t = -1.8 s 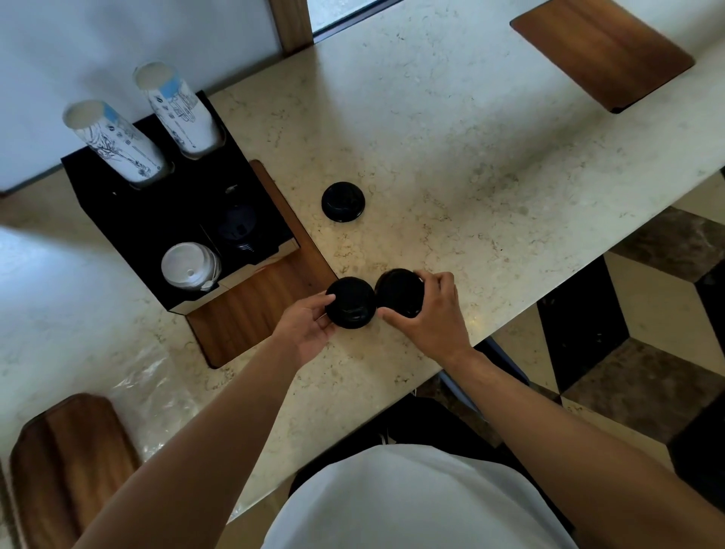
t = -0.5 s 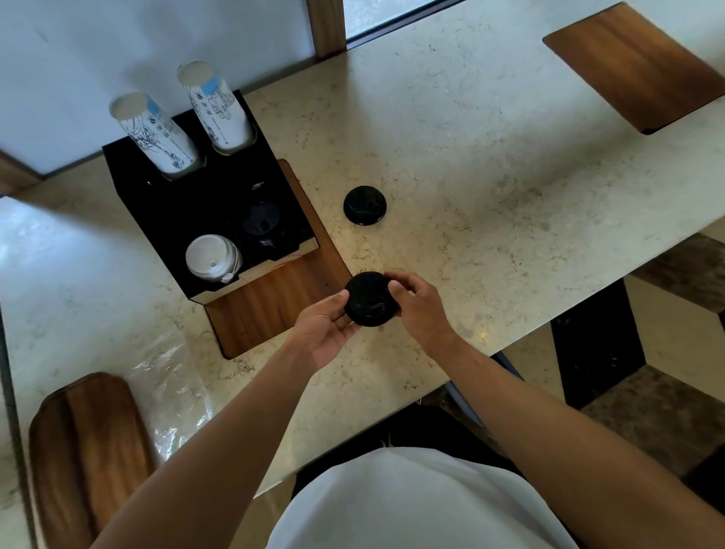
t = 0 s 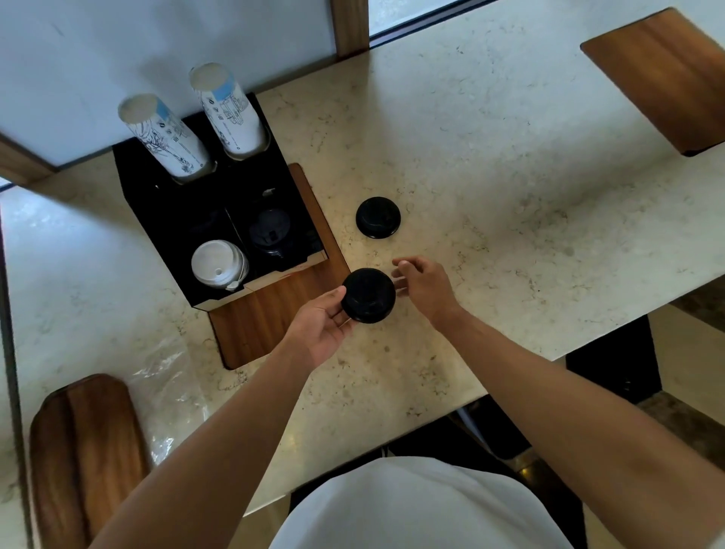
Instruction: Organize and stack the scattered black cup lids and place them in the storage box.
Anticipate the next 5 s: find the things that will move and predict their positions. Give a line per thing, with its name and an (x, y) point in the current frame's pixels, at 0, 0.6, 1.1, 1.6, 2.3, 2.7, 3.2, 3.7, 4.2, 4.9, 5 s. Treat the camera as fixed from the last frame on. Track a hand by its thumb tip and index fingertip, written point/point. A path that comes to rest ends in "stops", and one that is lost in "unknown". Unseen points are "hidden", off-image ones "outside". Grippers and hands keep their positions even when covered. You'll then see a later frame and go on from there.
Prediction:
stack of black cup lids: (368, 297) (346, 285) (335, 287) (335, 300) (317, 311) (315, 314) (310, 304) (283, 268) (260, 224) stops
black cup lid: (368, 294) (346, 283) (335, 285) hidden hidden hidden hidden hidden hidden hidden hidden
black cup lid: (377, 217) (374, 215) (354, 253) (334, 298) (315, 311) (311, 314) (307, 305) (279, 267) (256, 221) stops
left hand: (346, 294)/(351, 290) (326, 282)/(332, 282) (321, 282)/(330, 282) (314, 305)/(327, 299) (299, 309)/(308, 308) (294, 313)/(302, 311) (285, 309)/(288, 307) (257, 272)/(254, 274) (234, 224)/(233, 226) (243, 222)/(250, 233) (241, 222)/(248, 233)
right hand: (404, 263)/(396, 263) (374, 238)/(385, 198) (337, 274)/(366, 236) (315, 316)/(352, 273) (306, 319)/(331, 284) (332, 303)/(336, 286) (325, 295)/(327, 281) (299, 247)/(298, 237) (280, 208)/(287, 200) (284, 212)/(288, 202) (284, 214)/(289, 205)

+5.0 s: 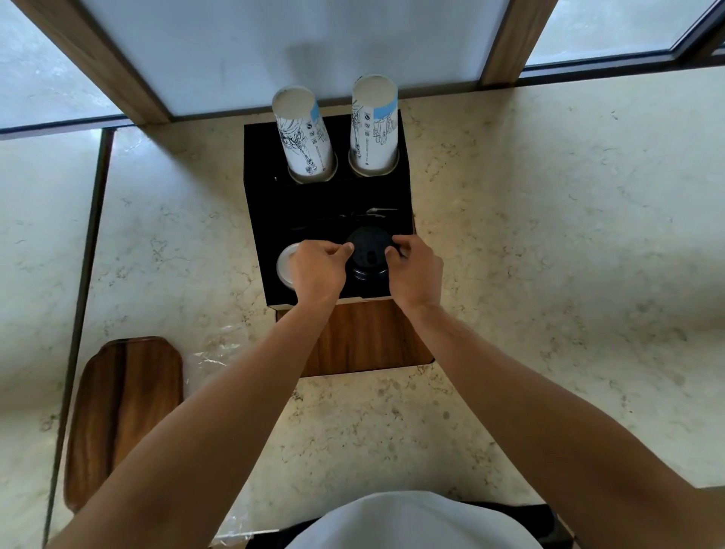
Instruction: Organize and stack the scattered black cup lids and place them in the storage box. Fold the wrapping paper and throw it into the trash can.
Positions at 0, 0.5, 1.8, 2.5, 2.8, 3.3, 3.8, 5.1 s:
clear plastic wrapper: (217, 358) (217, 358) (217, 358) (217, 358) (217, 358) (253, 400) (260, 395) (339, 322)
left hand: (347, 241)/(348, 252) (345, 245)/(343, 252) (310, 317)/(302, 303) (236, 365)/(226, 351) (189, 404)/(184, 393) (179, 439)/(176, 424) (196, 431)/(186, 410) (295, 375)/(300, 368)
right hand: (392, 246)/(397, 236) (387, 250)/(395, 238) (372, 313)/(385, 291) (290, 358)/(304, 335) (248, 394)/(266, 367) (240, 424)/(255, 423) (248, 414)/(252, 414) (361, 364)/(357, 356)

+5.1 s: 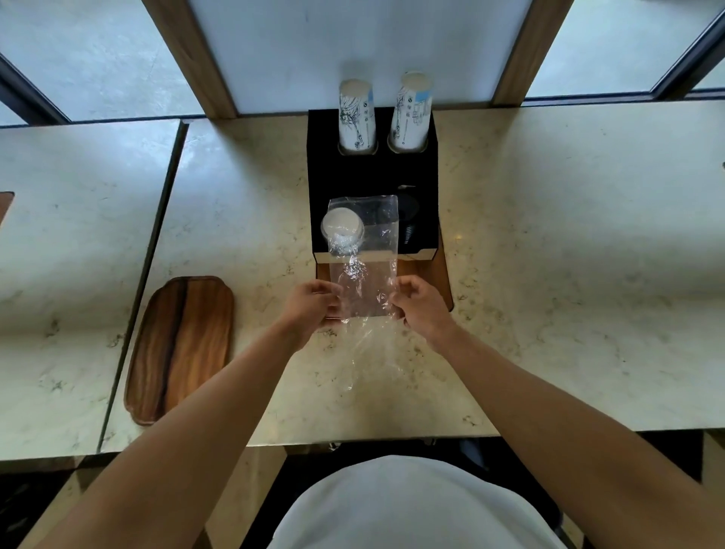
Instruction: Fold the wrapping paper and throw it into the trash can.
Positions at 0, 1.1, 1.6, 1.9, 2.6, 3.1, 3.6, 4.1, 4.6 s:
clear plastic wrapper: (365, 289) (372, 319) (366, 302) (364, 301) (372, 290) (366, 292) (375, 302) (378, 311) (369, 299)
left hand: (336, 302)/(341, 296) (348, 294)/(348, 282) (356, 311)/(347, 292) (354, 303)/(329, 277) (349, 315)/(356, 287) (351, 308)/(347, 279) (353, 309)/(349, 306) (371, 331)/(371, 317) (374, 310)/(369, 305)
right hand: (393, 295)/(390, 288) (390, 298)/(387, 290) (383, 296)/(388, 269) (380, 315)/(376, 292) (384, 313)/(384, 279) (389, 317)/(385, 276) (399, 298)/(396, 299) (380, 296)/(373, 296) (370, 307)/(366, 311)

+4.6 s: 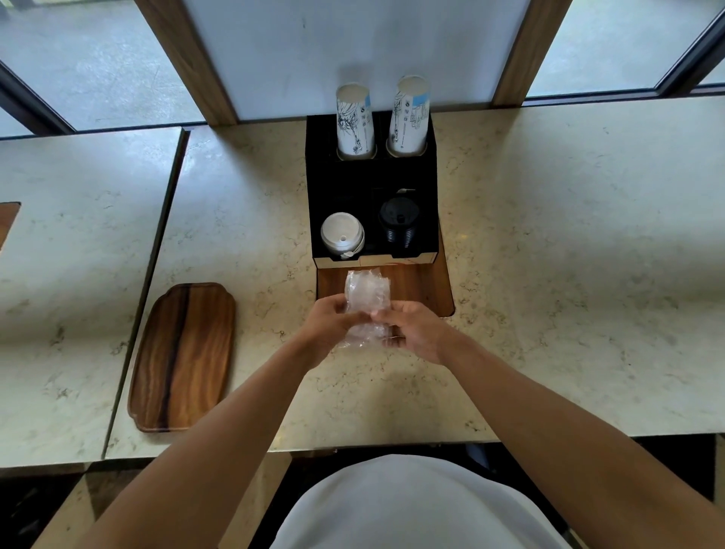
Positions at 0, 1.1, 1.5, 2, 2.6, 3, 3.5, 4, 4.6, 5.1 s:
clear plastic wrapper: (367, 306) (374, 319) (370, 311) (370, 305) (420, 328) (487, 365) (633, 476) (660, 541) (554, 494) (505, 465)
left hand: (374, 316)/(369, 311) (364, 297)/(373, 311) (364, 324)/(356, 300) (360, 315)/(356, 305) (410, 334)/(405, 320) (481, 371)/(476, 356) (623, 473)/(614, 447) (654, 531)/(655, 519) (545, 480)/(547, 473) (505, 458)/(501, 455)
right hand: (370, 313)/(366, 317) (394, 285)/(383, 308) (384, 322)/(385, 295) (382, 313)/(387, 294) (433, 344)/(438, 327) (502, 379)/(508, 368) (635, 495)/(648, 488) outside (557, 510)/(566, 516) (503, 475)/(509, 475)

